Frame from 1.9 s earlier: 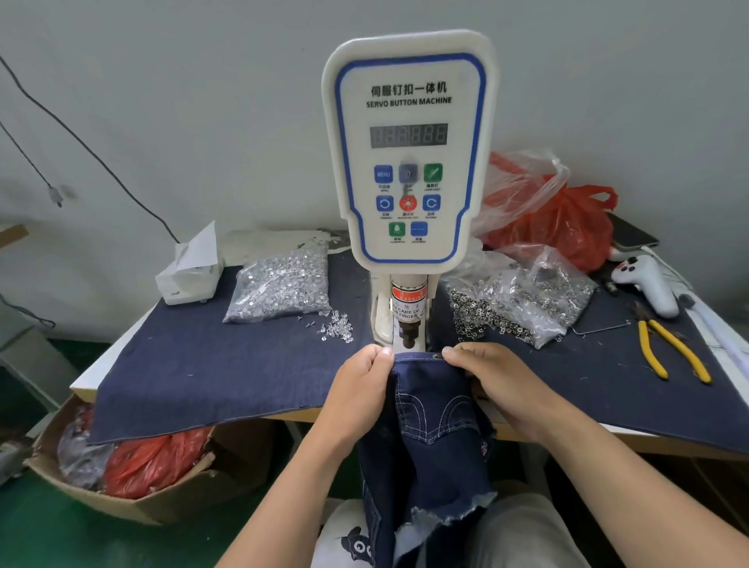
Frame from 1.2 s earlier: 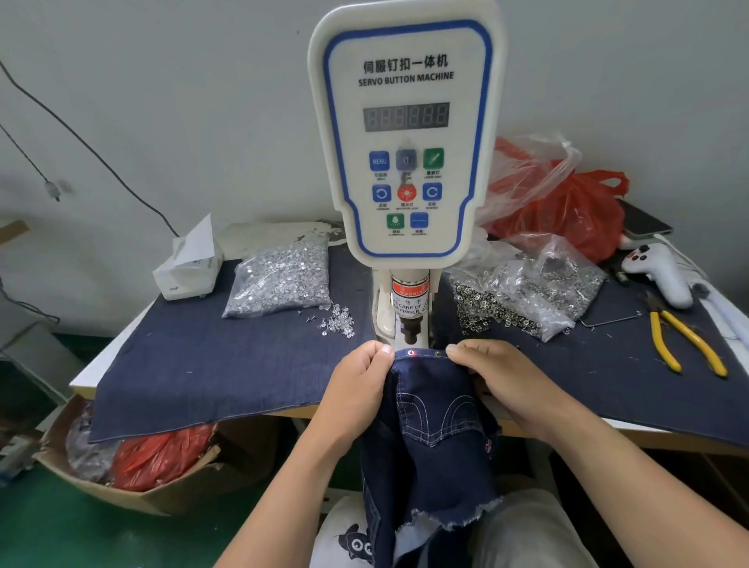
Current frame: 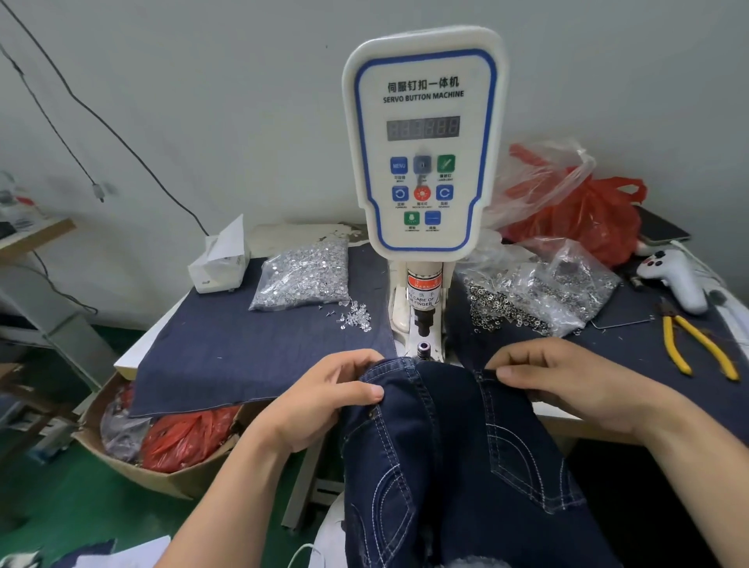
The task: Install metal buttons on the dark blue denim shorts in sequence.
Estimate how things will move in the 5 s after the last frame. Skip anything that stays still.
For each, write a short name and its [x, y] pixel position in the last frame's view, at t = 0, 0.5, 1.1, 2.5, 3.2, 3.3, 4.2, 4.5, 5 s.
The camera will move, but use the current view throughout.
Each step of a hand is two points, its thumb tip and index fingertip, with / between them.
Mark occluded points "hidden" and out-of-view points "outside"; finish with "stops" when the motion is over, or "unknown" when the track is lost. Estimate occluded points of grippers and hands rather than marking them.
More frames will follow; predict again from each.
dark blue denim shorts: [459, 468] [463, 471] [492, 472] [378, 476] [384, 464] [382, 463] [377, 465] stops
metal button cap: hidden hidden hidden hidden hidden [469, 322] [439, 337] [433, 332] [425, 335]
left hand: [385, 391]/[396, 382] [388, 379]/[396, 374] [423, 402]/[407, 371] [386, 359]/[360, 381] [342, 328]/[346, 328] [349, 323]/[349, 319] [360, 323]/[363, 324] [362, 330]/[365, 329] [365, 330]/[371, 333]
right hand: [496, 373]/[482, 384] [494, 373]/[486, 381] [464, 360]/[453, 368] [488, 321]/[492, 325] [484, 322]/[476, 316] [475, 325]/[468, 322] [438, 340]/[436, 346] [430, 339]/[431, 345] [424, 340]/[421, 348]

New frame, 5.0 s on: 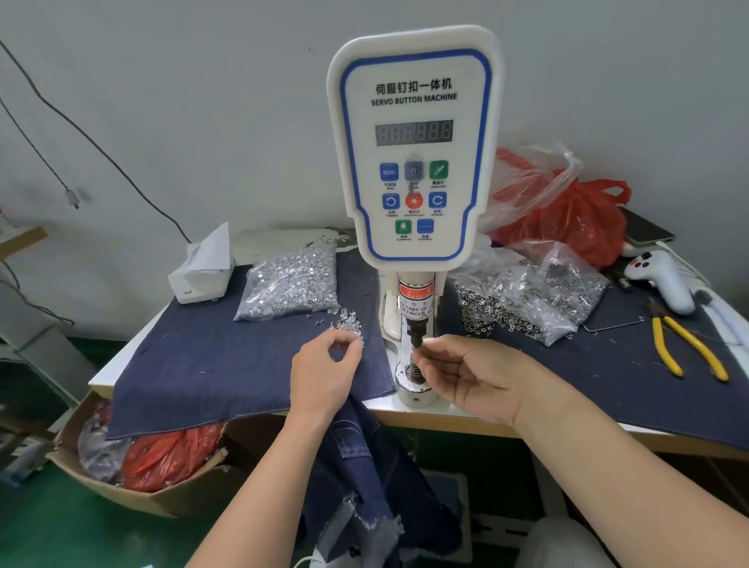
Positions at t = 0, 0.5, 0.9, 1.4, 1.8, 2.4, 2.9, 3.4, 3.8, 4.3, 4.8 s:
dark blue denim shorts: [372, 486] [388, 490] [406, 497] [409, 500] [411, 498] [414, 502] [476, 511] [442, 486] [448, 465] stops
silver button backing: hidden [375, 354] [393, 350] [416, 352] [418, 351] [418, 358] [418, 358] [418, 358] hidden hidden hidden
left hand: [356, 340]/[362, 342] [367, 349]/[375, 353] [389, 349]/[392, 349] [413, 348]/[415, 351] [416, 348]/[416, 348] [379, 367]/[386, 354] [421, 405]/[419, 397] [404, 358]/[414, 381] [390, 345]/[398, 363] stops
right hand: [417, 349]/[414, 358] [418, 346]/[413, 354] [420, 346]/[413, 354] [463, 333]/[448, 341] [476, 348]/[461, 356] [444, 370]/[435, 375] [430, 406]/[429, 399] [433, 390]/[438, 397] [433, 351]/[432, 367] [436, 345]/[441, 371] [436, 346]/[438, 369]

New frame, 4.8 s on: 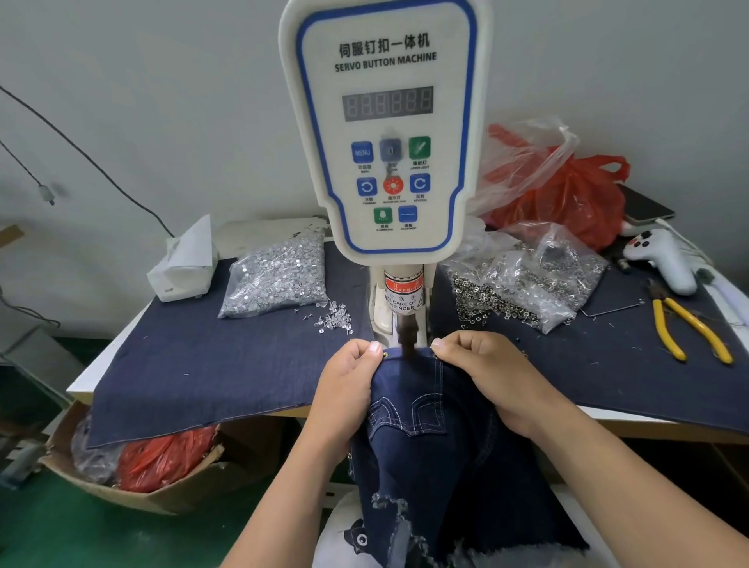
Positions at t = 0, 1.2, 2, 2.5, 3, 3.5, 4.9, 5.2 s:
dark blue denim shorts: [445, 463] [448, 489] [384, 468] [375, 461] [371, 462] [373, 469] [397, 491] [389, 486]
metal button cap: hidden hidden hidden hidden [443, 330] [410, 341] hidden hidden
left hand: [379, 342]/[390, 362] [413, 391]/[409, 419] [339, 340]/[347, 367] [346, 334]/[349, 331] [346, 337]/[349, 335] [346, 339]/[350, 339] [379, 347]/[396, 358] [364, 342]/[373, 367]
right hand: [428, 339]/[431, 364] [449, 396]/[472, 410] [471, 317]/[477, 324] [470, 314]/[468, 312] [442, 332]/[441, 340] [409, 345]/[409, 351] [421, 349]/[418, 350] [413, 347]/[412, 347]

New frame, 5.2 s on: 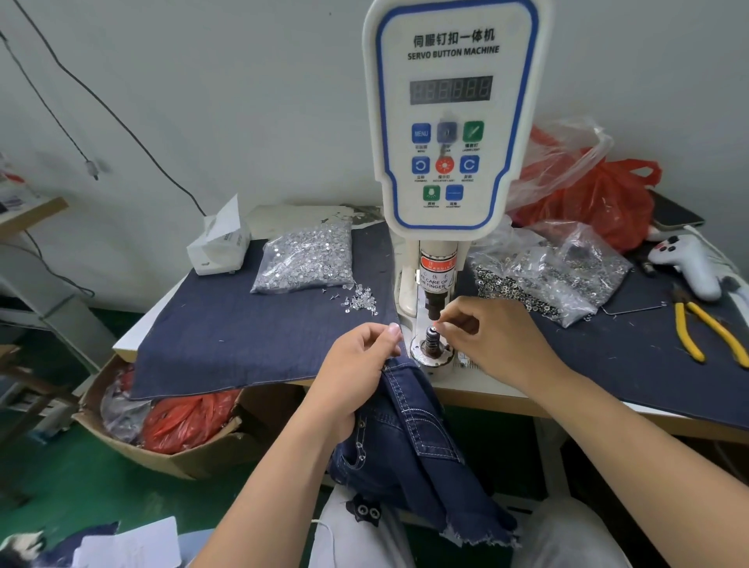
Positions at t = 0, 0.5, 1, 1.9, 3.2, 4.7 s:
dark blue denim shorts: [410, 451] [413, 454] [448, 472] [452, 431] [446, 422] [477, 450]
left hand: [393, 319]/[400, 343] [400, 318]/[405, 345] [425, 319]/[419, 345] [410, 323]/[402, 349] [412, 323]/[404, 348] [410, 370]/[414, 359]
right hand: [438, 327]/[438, 328] [436, 327]/[438, 329] [429, 387]/[441, 378] [460, 327]/[470, 354] [464, 329]/[487, 343] [474, 343]/[480, 358]

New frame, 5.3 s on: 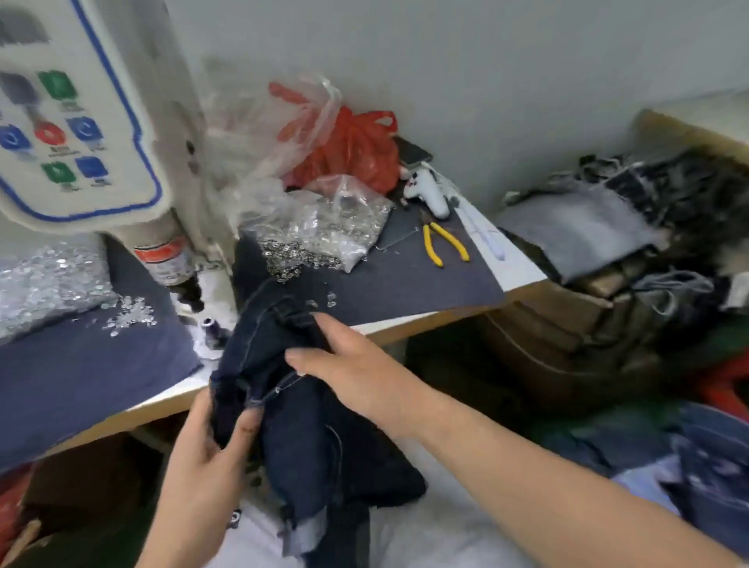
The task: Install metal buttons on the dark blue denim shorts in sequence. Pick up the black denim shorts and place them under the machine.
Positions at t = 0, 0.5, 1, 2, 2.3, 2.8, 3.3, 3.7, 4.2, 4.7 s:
dark blue denim shorts: [307, 416] [561, 478] outside hidden hidden hidden hidden hidden hidden hidden
black denim shorts: hidden hidden hidden hidden outside outside [187, 500] [182, 507] [205, 521] [167, 523]

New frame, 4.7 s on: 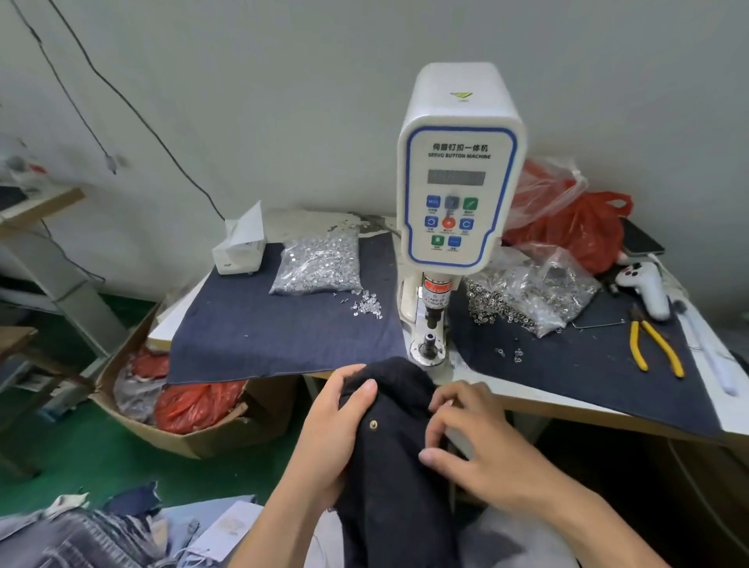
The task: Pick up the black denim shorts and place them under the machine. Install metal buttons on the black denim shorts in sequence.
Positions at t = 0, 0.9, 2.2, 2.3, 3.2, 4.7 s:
black denim shorts: [396, 463] [336, 424] [352, 419] [353, 420] [399, 437] [367, 457]
left hand: [373, 379]/[377, 364] [355, 321]/[350, 347] [349, 310]/[353, 314] [351, 311]/[354, 314] [428, 330]/[430, 330] [360, 320]/[358, 320]
right hand: [420, 455]/[431, 449] [493, 313]/[495, 320] [433, 330]/[430, 337] [433, 329]/[430, 336] [484, 338]/[470, 345] [421, 391]/[425, 403]

